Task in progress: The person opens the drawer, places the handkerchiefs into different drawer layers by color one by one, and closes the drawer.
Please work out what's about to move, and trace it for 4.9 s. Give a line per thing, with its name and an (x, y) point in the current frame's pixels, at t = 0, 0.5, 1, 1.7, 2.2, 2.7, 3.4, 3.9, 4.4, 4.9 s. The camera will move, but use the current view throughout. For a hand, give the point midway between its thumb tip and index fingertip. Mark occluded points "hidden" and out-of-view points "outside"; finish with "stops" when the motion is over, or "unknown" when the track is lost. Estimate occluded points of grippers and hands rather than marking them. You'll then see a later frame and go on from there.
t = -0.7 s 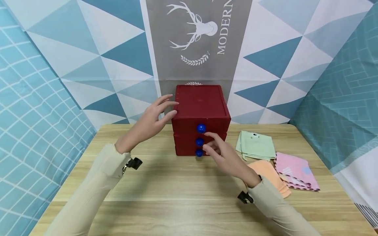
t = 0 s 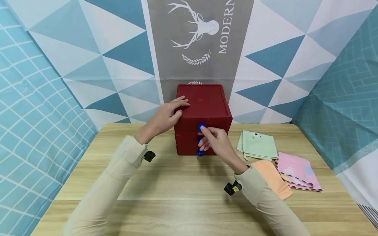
red drawer with blue knob: (203, 125) (203, 125) (204, 126) (204, 129) (205, 132) (206, 135) (207, 142) (208, 147) stops
right hand: (196, 132) (196, 131) (197, 133) (199, 139) (199, 145) (201, 153) (204, 166) (205, 178) (206, 190) (242, 188)

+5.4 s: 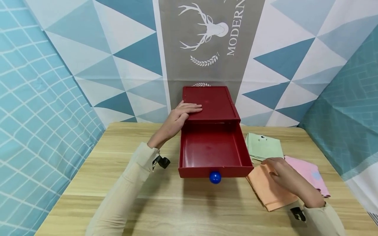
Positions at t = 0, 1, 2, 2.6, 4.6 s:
orange handkerchief: (269, 187) (269, 188) (275, 176) (281, 164) (243, 132)
right hand: (265, 169) (268, 174) (276, 167) (290, 157) (263, 123)

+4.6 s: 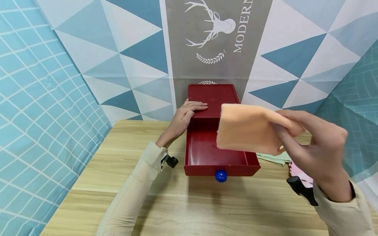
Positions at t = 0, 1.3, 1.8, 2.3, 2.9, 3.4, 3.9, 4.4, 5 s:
red drawer with blue knob: (220, 153) (220, 153) (220, 153) (220, 153) (220, 153) (220, 153) (222, 150) (223, 148) (222, 143)
orange handkerchief: (252, 128) (219, 139) stops
right hand: (272, 121) (222, 128) (216, 132) (228, 130) (230, 181) (218, 197) (209, 180) (210, 176) (210, 165)

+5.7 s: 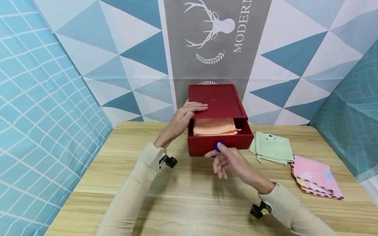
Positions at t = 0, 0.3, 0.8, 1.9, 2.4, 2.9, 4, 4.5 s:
red drawer with blue knob: (220, 136) (218, 133) (217, 129) (218, 126) stops
red drawer with blue knob: hidden (208, 143) (208, 143) (208, 143) (216, 140) (216, 140) (216, 143) (216, 145)
right hand: (208, 152) (207, 145) (207, 138) (211, 148) (207, 146) (209, 147) (210, 153) (211, 156)

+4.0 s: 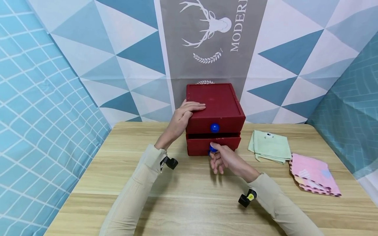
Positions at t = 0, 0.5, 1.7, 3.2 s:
red drawer with blue knob: (213, 142) (213, 144) (216, 151) (217, 159)
right hand: (208, 152) (209, 155) (213, 172) (233, 210)

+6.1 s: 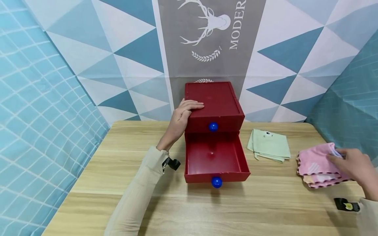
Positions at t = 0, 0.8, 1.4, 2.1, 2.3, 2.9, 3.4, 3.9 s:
pink patterned handkerchief: (322, 165) (319, 158) (313, 155) (301, 148) (296, 146) (273, 137) (245, 136) (221, 143)
right hand: (335, 155) (333, 153) (329, 150) (317, 143) (312, 141) (291, 135) (260, 134) (231, 141)

